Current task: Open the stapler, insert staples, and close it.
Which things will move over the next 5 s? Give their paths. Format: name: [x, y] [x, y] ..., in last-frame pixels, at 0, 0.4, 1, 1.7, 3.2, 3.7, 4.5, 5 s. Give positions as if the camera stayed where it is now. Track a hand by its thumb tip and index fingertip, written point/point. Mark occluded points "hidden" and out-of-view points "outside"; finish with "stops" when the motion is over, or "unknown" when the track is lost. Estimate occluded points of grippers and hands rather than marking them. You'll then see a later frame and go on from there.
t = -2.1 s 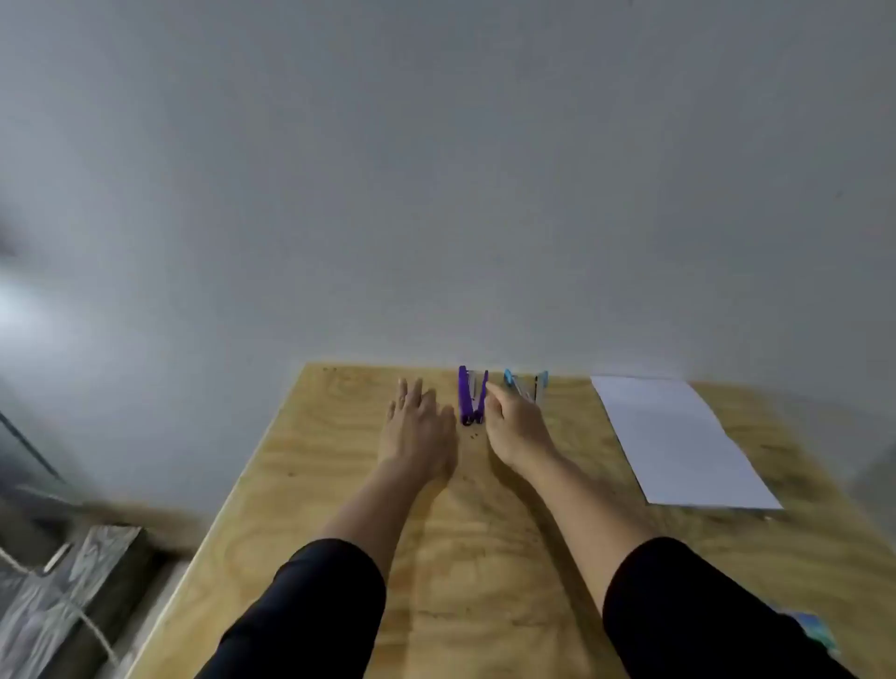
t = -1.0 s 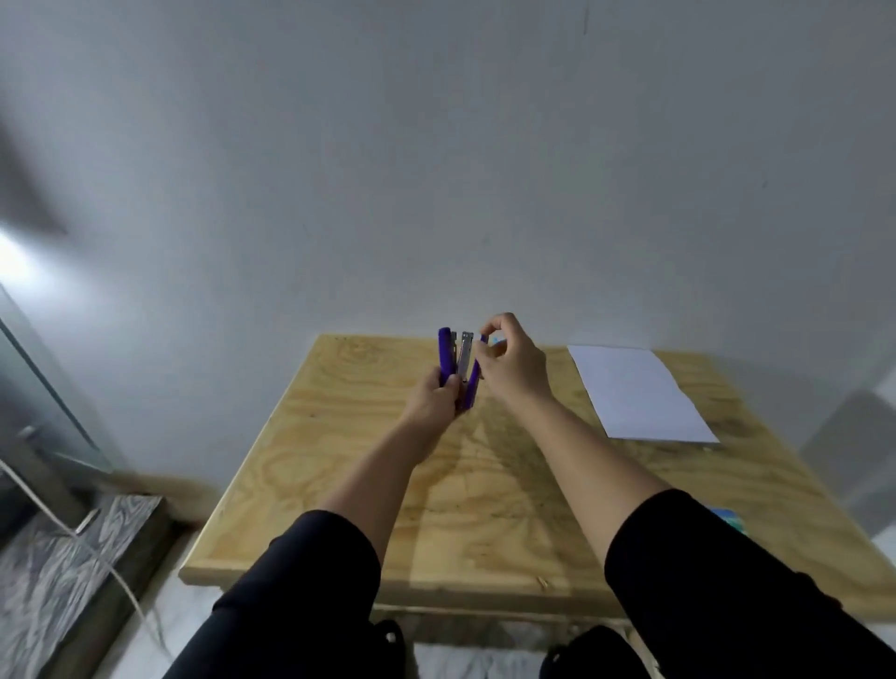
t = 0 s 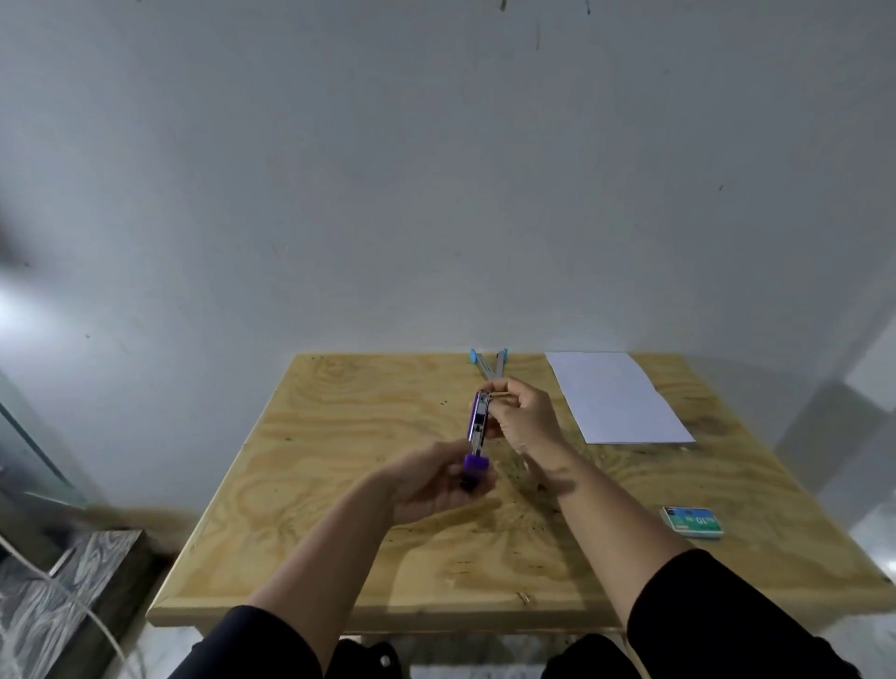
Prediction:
purple stapler: [476, 442] [467, 459] [483, 399] [466, 438] [447, 461] stops
green and blue staple box: [693, 522] [693, 522] [693, 522] [693, 522] [672, 523] [660, 511] stops
left hand: [483, 452]/[489, 460] [480, 437]/[482, 455] [454, 416]/[458, 391] [474, 427]/[443, 441] [670, 524]/[658, 503] [638, 512]/[624, 487] [641, 514]/[620, 498] [643, 513]/[618, 496]
right hand: [488, 406]/[475, 392] [493, 413]/[482, 402] [492, 408]/[463, 401] [470, 420]/[466, 428] [672, 497]/[690, 494] [672, 490]/[673, 487] [637, 506]/[640, 488] [649, 509]/[645, 486]

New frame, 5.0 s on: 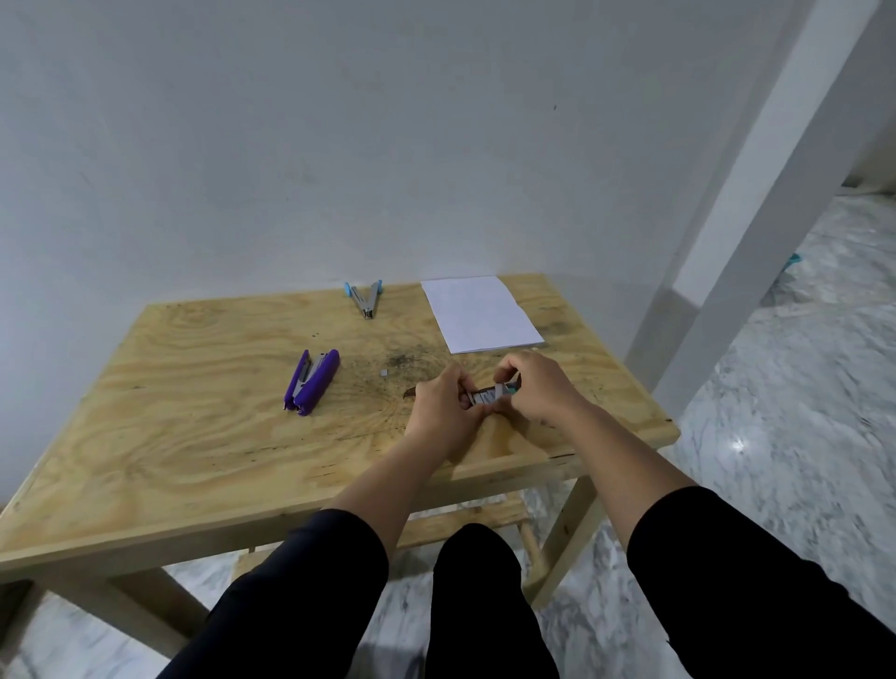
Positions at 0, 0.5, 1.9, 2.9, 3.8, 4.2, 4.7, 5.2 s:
purple stapler: [311, 382] [311, 382] [277, 343] [279, 338] stops
green and blue staple box: [491, 392] [500, 397] [515, 382] stops
strip of staples: hidden [489, 367] hidden [345, 313] [327, 323] [330, 315] [331, 319] [329, 324]
left hand: [492, 402]/[472, 391] [486, 388]/[454, 363] [281, 329]/[262, 318] [287, 352]/[263, 326] [292, 351]/[266, 322] stops
right hand: [499, 398]/[494, 380] [490, 370]/[479, 350] [336, 319]/[330, 323] [345, 314]/[341, 314] [323, 319]/[321, 322] [328, 311]/[324, 312] [327, 317]/[327, 316] [338, 319]/[333, 314]

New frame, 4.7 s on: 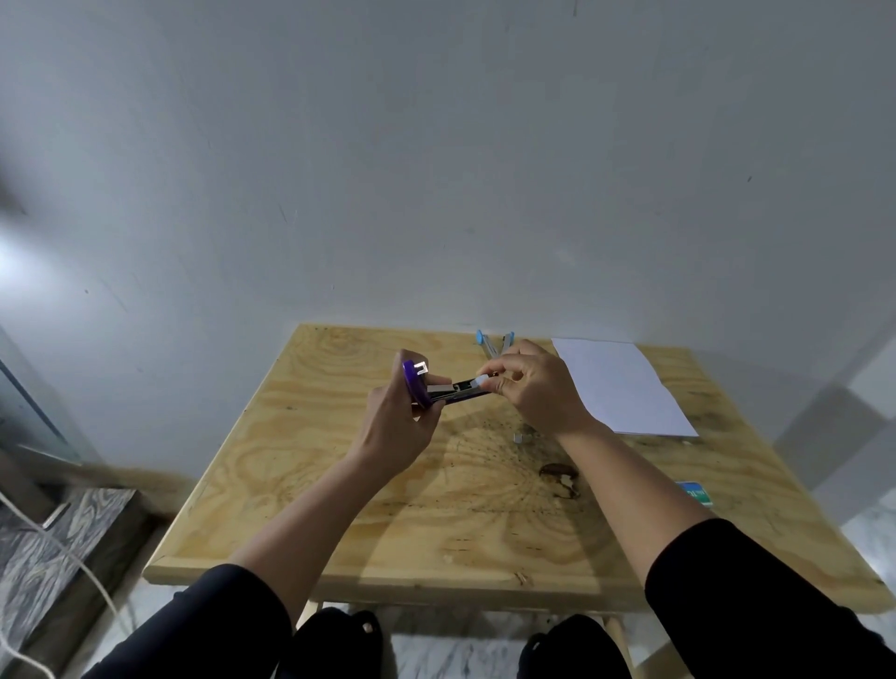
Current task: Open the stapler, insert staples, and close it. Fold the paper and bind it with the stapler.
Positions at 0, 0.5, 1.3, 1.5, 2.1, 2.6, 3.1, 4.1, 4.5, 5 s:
purple stapler: [434, 391] [434, 390] [449, 379] [444, 390] [448, 422] [458, 437] stops
white sheet of paper: [624, 386] [624, 386] [624, 386] [624, 386] [624, 386] [624, 386] [615, 386] [623, 354] [623, 362] [636, 382]
left hand: [441, 401]/[426, 375] [438, 403]/[427, 375] [450, 402]/[444, 407] [447, 410]/[443, 410] [444, 426]/[437, 457] [494, 390]/[476, 380] [576, 401]/[581, 390] [579, 377]/[574, 392] [587, 378]/[577, 397] [593, 389]/[583, 402]
right hand: [479, 377]/[477, 374] [487, 379]/[483, 374] [439, 371]/[442, 386] [437, 377]/[456, 389] [455, 404]/[466, 424] [563, 396]/[556, 413] [678, 404]/[682, 408] [670, 385]/[662, 393] [665, 370]/[667, 388] [685, 402]/[689, 420]

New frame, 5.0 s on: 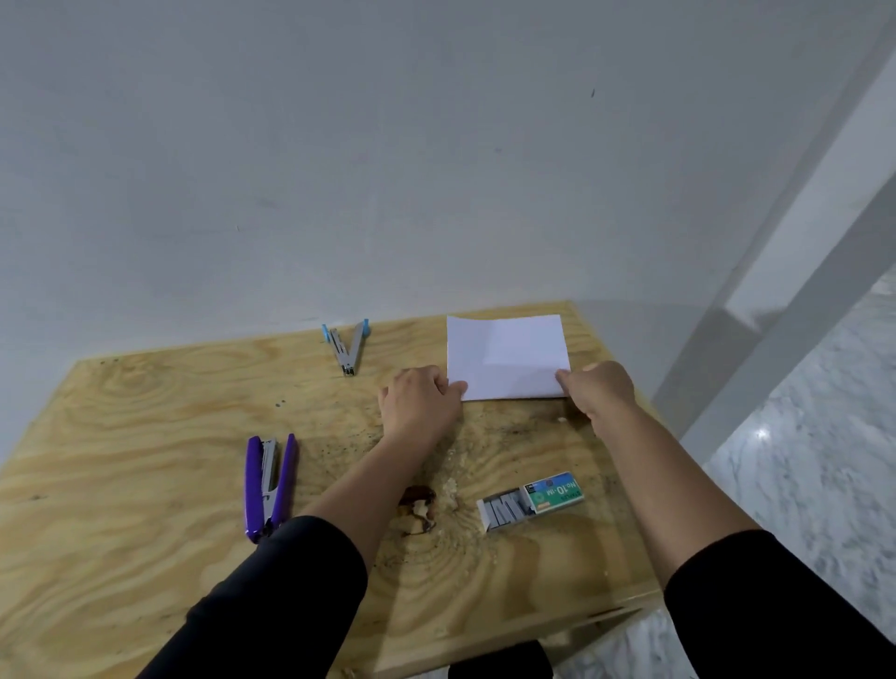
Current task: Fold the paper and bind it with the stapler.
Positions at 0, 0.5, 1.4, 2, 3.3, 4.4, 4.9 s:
purple stapler: [269, 487] [269, 487] [269, 487] [269, 487] [225, 468] [233, 455] [217, 462]
white sheet of paper: [507, 357] [504, 370] [502, 370] [443, 331] [146, 352] [192, 354] [179, 354]
left hand: [458, 376]/[446, 396] [454, 383]/[446, 388] [473, 388]/[455, 374] [377, 325]/[373, 333] [130, 392]/[129, 403] [169, 379]/[168, 386] [159, 381]/[155, 382]
right hand: [561, 370]/[569, 388] [555, 378]/[580, 393] [534, 400]/[538, 370] [477, 293]/[487, 288] [221, 436]/[197, 460] [211, 416]/[198, 441] [192, 421]/[188, 448]

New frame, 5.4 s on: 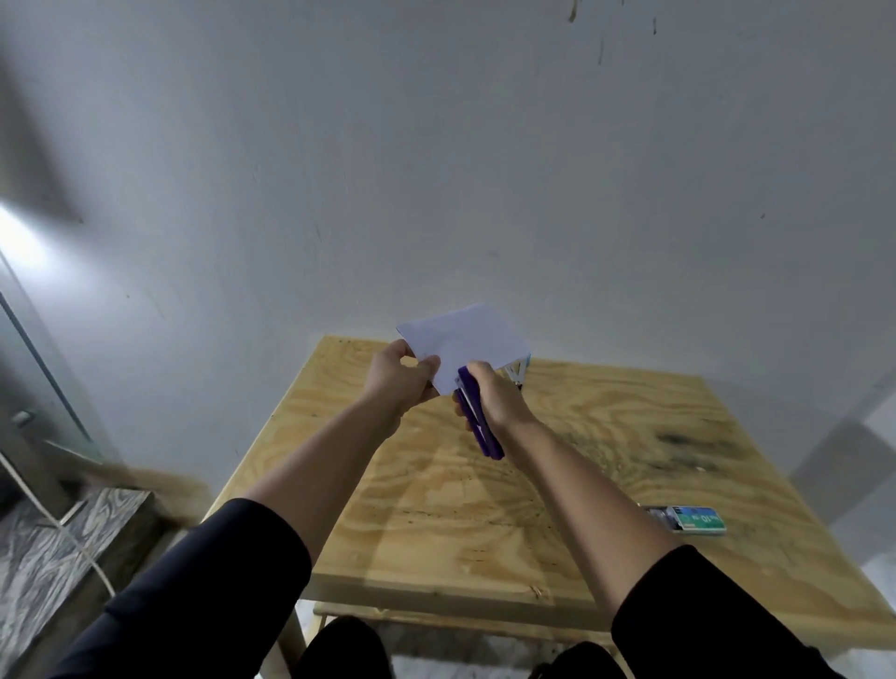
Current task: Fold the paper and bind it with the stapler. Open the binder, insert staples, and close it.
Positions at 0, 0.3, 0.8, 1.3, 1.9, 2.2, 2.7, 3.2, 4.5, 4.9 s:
purple stapler: [477, 413] [477, 392] [507, 410] [629, 407] [692, 442] [659, 438] [473, 381] [452, 363] [471, 371] [471, 371]
blue and silver stapler: [519, 372] [519, 372] [519, 372] [519, 372] [519, 372] [519, 372] [519, 372] [519, 372] [494, 345] [501, 384]
white sheet of paper: [463, 342] [467, 344] [470, 326] [561, 366] [623, 406] stops
left hand: [433, 356]/[431, 355] [447, 359]/[445, 357] [436, 349]/[434, 344] [513, 384]/[516, 382] [573, 409]/[571, 411] [546, 403]/[540, 408] [438, 411]/[422, 397] [439, 412]/[424, 397] [436, 402]/[430, 399] [500, 371]/[504, 383]
right hand: [469, 360]/[452, 399] [502, 357]/[476, 393] [531, 336]/[489, 391] [605, 390]/[620, 393] [664, 429]/[681, 434] [651, 398]/[677, 404] [453, 378]/[497, 364] [442, 369]/[477, 357] [497, 362]/[498, 357] [508, 381]/[487, 381]

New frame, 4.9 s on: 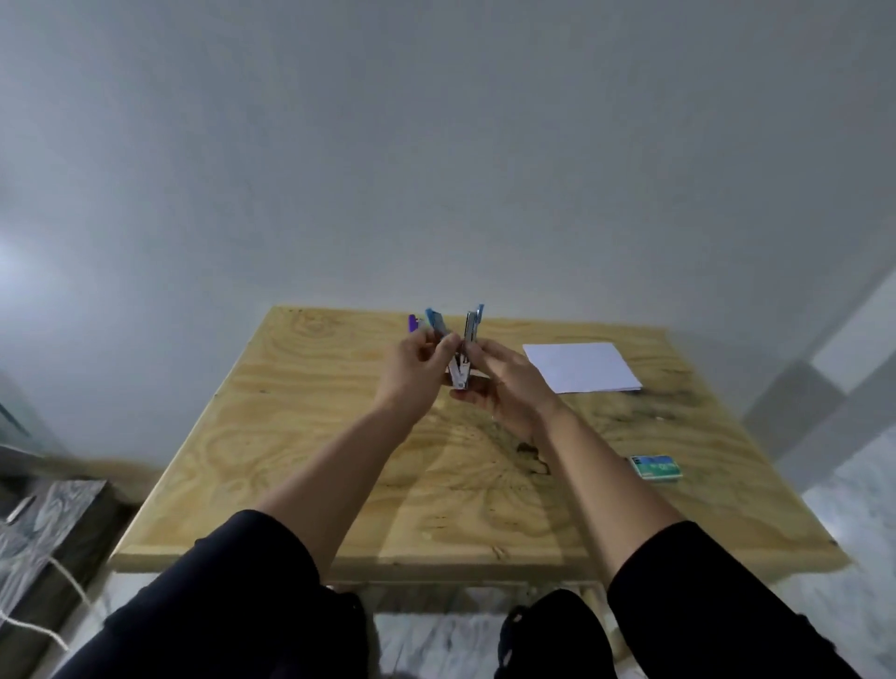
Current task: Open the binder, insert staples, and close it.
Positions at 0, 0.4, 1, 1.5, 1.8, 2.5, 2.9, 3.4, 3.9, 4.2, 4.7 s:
blue and silver stapler: [458, 347] [478, 380] [443, 410] [424, 413] [432, 421] [436, 403] [435, 403] [417, 382] [407, 424] [429, 424] [434, 420]
left hand: [456, 333]/[461, 346] [407, 339]/[469, 375] [463, 335]/[470, 392] [450, 343]/[448, 385] [451, 359]/[469, 393] [447, 373]/[458, 388] [455, 379]/[463, 377] [444, 358]/[457, 318] [415, 374]/[413, 393] [424, 394]/[425, 408] [423, 403]/[423, 412]
right hand: [464, 344]/[444, 345] [502, 342]/[485, 337] [464, 352]/[448, 346] [452, 338]/[431, 346] [459, 343]/[439, 355] [451, 355]/[451, 363] [445, 369]/[445, 363] [461, 377]/[442, 364] [519, 376]/[500, 379] [523, 403]/[507, 405] [526, 421]/[514, 414]

